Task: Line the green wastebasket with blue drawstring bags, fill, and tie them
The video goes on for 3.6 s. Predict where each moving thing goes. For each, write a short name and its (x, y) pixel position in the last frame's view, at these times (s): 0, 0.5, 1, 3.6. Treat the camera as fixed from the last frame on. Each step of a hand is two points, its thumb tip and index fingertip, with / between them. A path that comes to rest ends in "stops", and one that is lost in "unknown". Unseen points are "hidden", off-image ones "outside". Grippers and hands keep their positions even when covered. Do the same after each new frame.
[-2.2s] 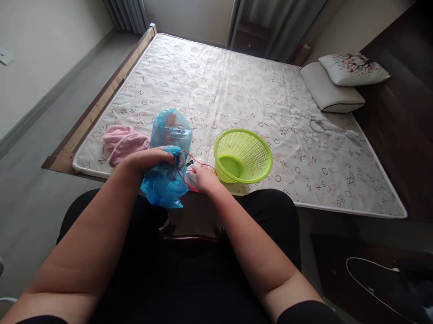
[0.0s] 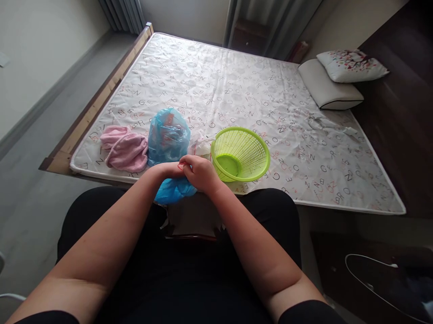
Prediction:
blue drawstring bag: (175, 189) (180, 160) (178, 162) (199, 156)
right hand: (185, 164)/(178, 165) (186, 160)/(185, 155) (195, 142)/(195, 144) (188, 197)/(192, 195)

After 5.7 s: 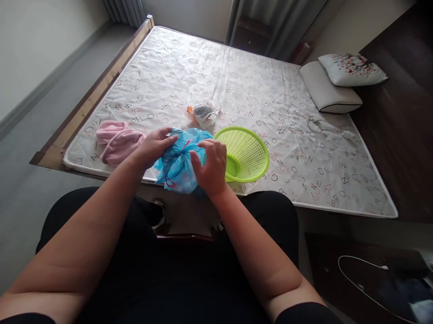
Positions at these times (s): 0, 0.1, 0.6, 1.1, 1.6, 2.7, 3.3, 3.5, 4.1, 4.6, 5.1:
blue drawstring bag: (181, 162) (180, 162) (181, 161) (183, 168) (182, 168) (184, 170) stops
left hand: (182, 138)/(177, 135) (185, 140)/(181, 136) (170, 137)/(166, 126) (192, 155)/(189, 153) (185, 152)/(182, 154) (187, 155)/(183, 156) (189, 152)/(187, 153) (186, 150)/(183, 155) (184, 152)/(185, 155) (178, 151)/(180, 153) (184, 153)/(185, 153)
right hand: (191, 151)/(194, 145) (185, 156)/(188, 148) (197, 153)/(193, 154) (192, 151)/(196, 147) (198, 149)/(194, 152) (193, 154)/(194, 157) (188, 154)/(188, 148) (189, 155)/(187, 151) (192, 156)/(189, 153) (197, 156)/(190, 149) (191, 154)/(190, 155)

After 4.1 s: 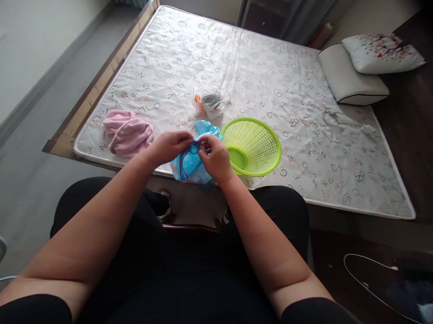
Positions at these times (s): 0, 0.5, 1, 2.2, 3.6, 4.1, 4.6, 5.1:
blue drawstring bag: (192, 163) (192, 162) (192, 163) (198, 160) (196, 151) (195, 161) stops
left hand: (193, 142)/(193, 145) (186, 142)/(188, 144) (193, 144)/(194, 144) (198, 130)/(195, 138) (179, 117)/(184, 120) (197, 138)/(202, 137) (202, 138)/(198, 137) (195, 136)/(194, 137)
right hand: (201, 147)/(197, 143) (205, 147)/(199, 139) (200, 145)/(199, 146) (210, 142)/(212, 144) (232, 130)/(232, 136) (203, 143)/(206, 140) (207, 137)/(204, 137) (209, 139)/(208, 142)

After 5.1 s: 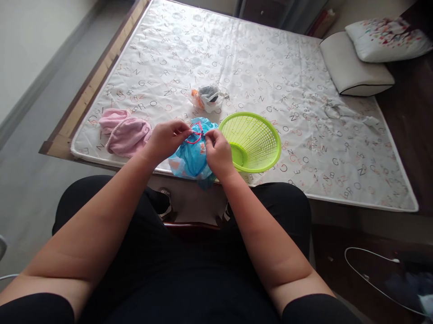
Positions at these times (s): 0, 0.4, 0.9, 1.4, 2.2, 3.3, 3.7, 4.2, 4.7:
left hand: (190, 133)/(189, 135) (195, 141)/(197, 136) (190, 139)/(193, 141) (174, 114)/(168, 117) (172, 103)/(190, 118) (186, 135)/(189, 136) (161, 114)/(160, 114) (179, 129)/(184, 120) (159, 102)/(164, 110)
right hand: (205, 136)/(204, 139) (205, 137)/(201, 137) (200, 139)/(197, 141) (206, 140)/(200, 137) (199, 139)/(199, 139) (194, 147)/(195, 147) (207, 141)/(212, 146) (203, 136)/(207, 139) (202, 141)/(207, 148)

